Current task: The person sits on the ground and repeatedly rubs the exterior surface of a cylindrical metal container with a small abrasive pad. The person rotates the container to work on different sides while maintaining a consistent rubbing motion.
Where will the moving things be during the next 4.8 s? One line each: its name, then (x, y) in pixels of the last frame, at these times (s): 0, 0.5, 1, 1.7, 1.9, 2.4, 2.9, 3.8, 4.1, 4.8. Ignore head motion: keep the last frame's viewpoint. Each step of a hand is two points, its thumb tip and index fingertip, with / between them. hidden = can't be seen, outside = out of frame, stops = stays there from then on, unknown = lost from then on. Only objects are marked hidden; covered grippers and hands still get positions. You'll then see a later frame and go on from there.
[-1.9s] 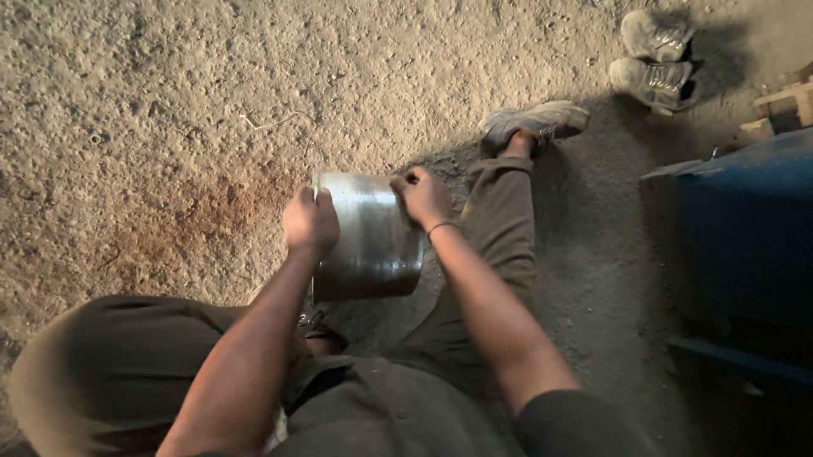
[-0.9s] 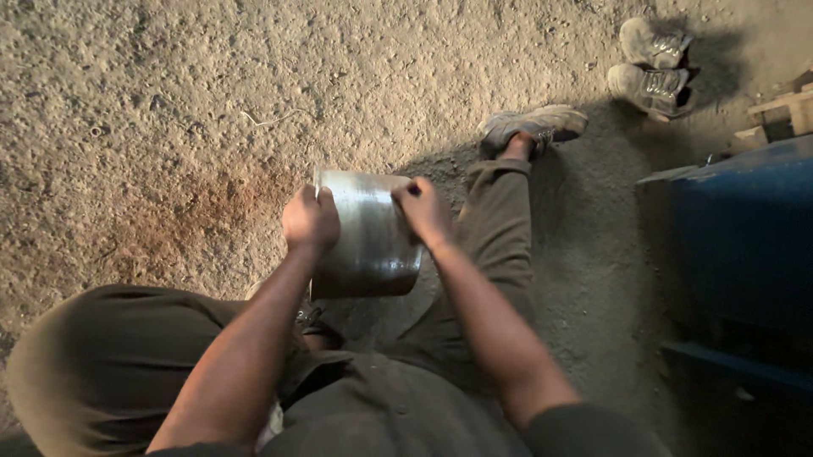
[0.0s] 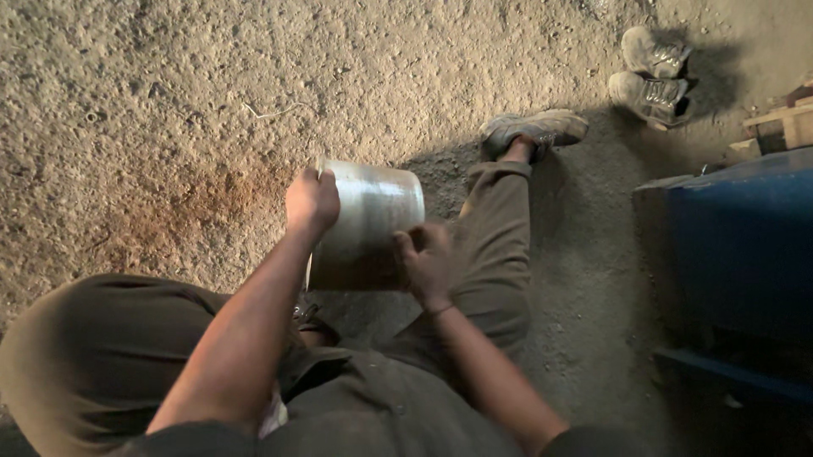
small dark abrasive pad: (414, 241) (413, 230) (411, 223) (410, 221) (406, 195) (402, 195) (400, 188) (413, 220) (407, 194) (415, 239)
right hand: (397, 230)/(410, 231) (397, 226)/(410, 226) (392, 223)/(413, 216) (388, 212)/(429, 192) (387, 192)/(427, 169) (383, 192)/(425, 169) (384, 185)/(427, 162) (389, 217)/(427, 196) (387, 194)/(424, 175) (390, 230)/(433, 206)

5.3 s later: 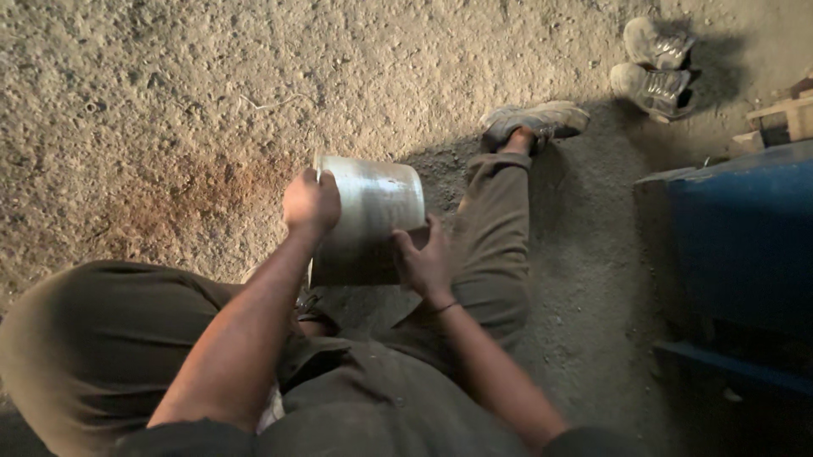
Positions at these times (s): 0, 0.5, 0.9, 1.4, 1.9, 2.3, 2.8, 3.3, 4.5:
small dark abrasive pad: (417, 237) (415, 233) (414, 186) (419, 182) (417, 181) (419, 208) (423, 214) (421, 225) (418, 195)
right hand: (393, 225)/(425, 206) (395, 227)/(426, 211) (397, 187)/(421, 181) (399, 178)/(430, 177) (399, 177)/(424, 176) (401, 202)/(423, 200) (403, 207)/(431, 205) (398, 220)/(431, 211) (398, 189)/(427, 185)

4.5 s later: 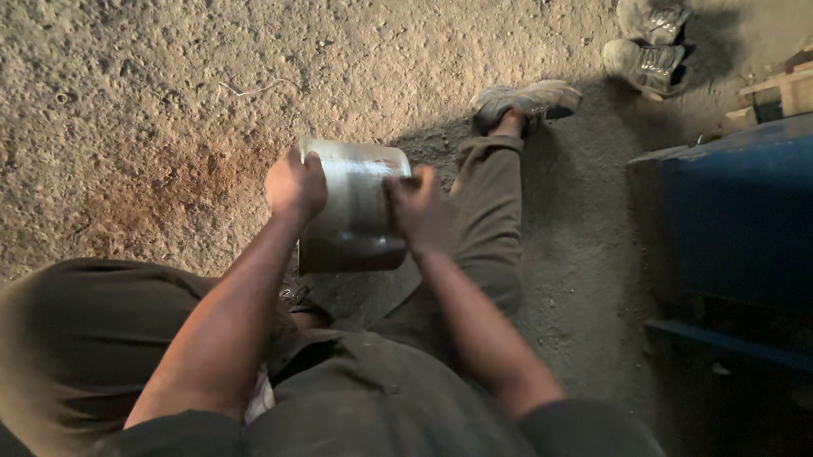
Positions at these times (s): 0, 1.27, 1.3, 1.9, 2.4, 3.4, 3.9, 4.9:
cylindrical metal pot: (354, 207) (355, 209) (355, 210) (354, 213) (352, 211) (354, 212) (353, 215) (334, 206)
small dark abrasive pad: (406, 185) (399, 160) (402, 171) (400, 198) (395, 185) (406, 180) (409, 178) (392, 216)
pinkish-white cloth rag: (260, 395) (260, 395) (260, 395) (260, 395) (260, 395) (260, 395) (260, 395) (234, 317)
left hand: (312, 154)/(302, 163) (303, 156)/(297, 166) (303, 156)/(299, 168) (304, 157)/(296, 166) (305, 159)/(297, 169) (310, 164)/(303, 178) (310, 166)/(301, 178) (263, 377)/(259, 350)
right hand: (386, 180)/(416, 175) (382, 158)/(411, 158) (382, 162)/(412, 163) (378, 191)/(409, 184) (372, 177)/(407, 173) (383, 173)/(419, 172) (385, 167)/(417, 164) (373, 216)/(394, 200)

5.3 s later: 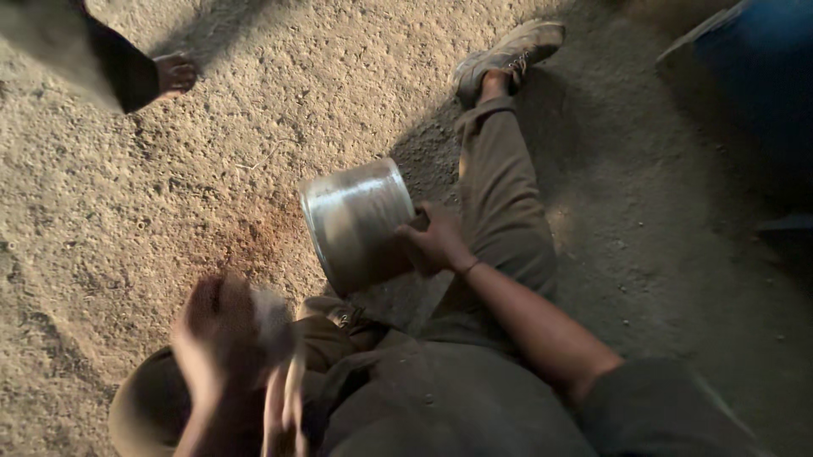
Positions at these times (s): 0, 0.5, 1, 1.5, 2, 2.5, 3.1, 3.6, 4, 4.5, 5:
cylindrical metal pot: (360, 225) (359, 220) (367, 235) (374, 226) (379, 221) stops
small dark abrasive pad: (417, 223) (428, 233) (434, 251) (438, 223) (424, 217) (407, 210) (395, 190) hidden hidden hidden hidden
pinkish-white cloth rag: (273, 330) (418, 193) (258, 202) (322, 202) (326, 193) (324, 195) (313, 187) (316, 175) (316, 178) stops
left hand: (264, 305)/(245, 311) (419, 218)/(410, 196) (271, 159)/(267, 162) (327, 199)/(318, 202) (330, 193)/(324, 196) (327, 193)/(321, 195) (317, 187)/(326, 193) (315, 176)/(321, 181) stops
right hand: (398, 231)/(415, 208) (412, 242)/(419, 221) (413, 265)/(433, 236) (421, 225)/(435, 216) (403, 215)/(401, 206) (402, 242)/(403, 212) (396, 198)/(391, 170) (400, 236)/(390, 205) (394, 221)/(385, 191) (385, 221)/(388, 175) (365, 225)/(375, 168)

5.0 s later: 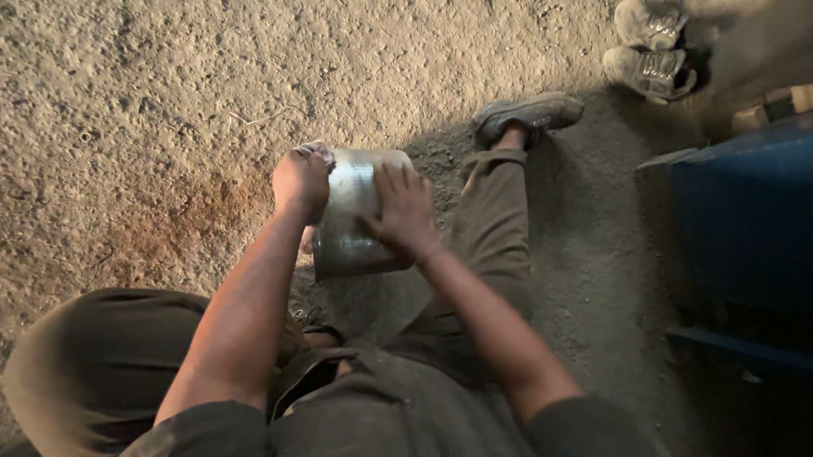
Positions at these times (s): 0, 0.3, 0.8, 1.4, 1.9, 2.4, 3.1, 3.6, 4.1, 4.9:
right hand: (354, 214)/(380, 163) (361, 247)/(389, 187) (362, 267)/(390, 208) (362, 254)/(391, 198) (364, 276)/(392, 215) (365, 282)/(390, 219) (352, 265)/(382, 200) (353, 277)/(380, 208) (356, 284)/(377, 215) (336, 217)/(365, 153)

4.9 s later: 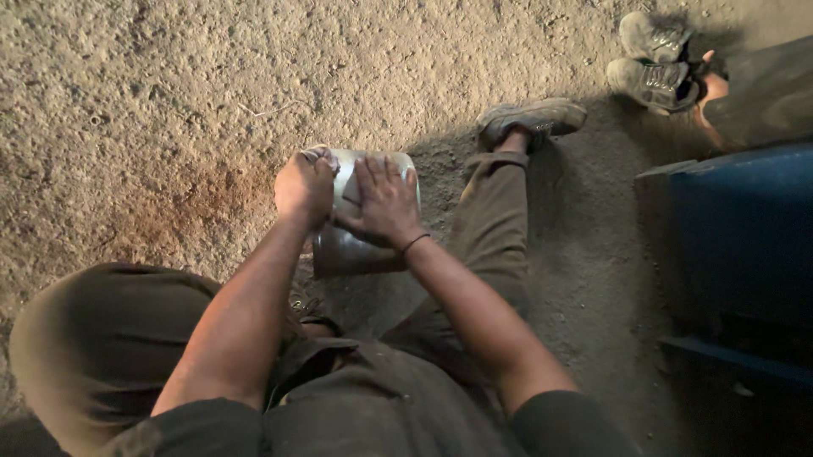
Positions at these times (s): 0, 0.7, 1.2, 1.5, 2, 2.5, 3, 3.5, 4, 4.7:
right hand: (334, 216)/(366, 155) (362, 250)/(390, 192) (354, 226)/(385, 173) (355, 241)/(389, 184) (363, 265)/(395, 205) (363, 278)/(389, 218) (362, 265)/(393, 204) (349, 240)/(382, 185) (338, 226)/(369, 172) (353, 287)/(379, 221)

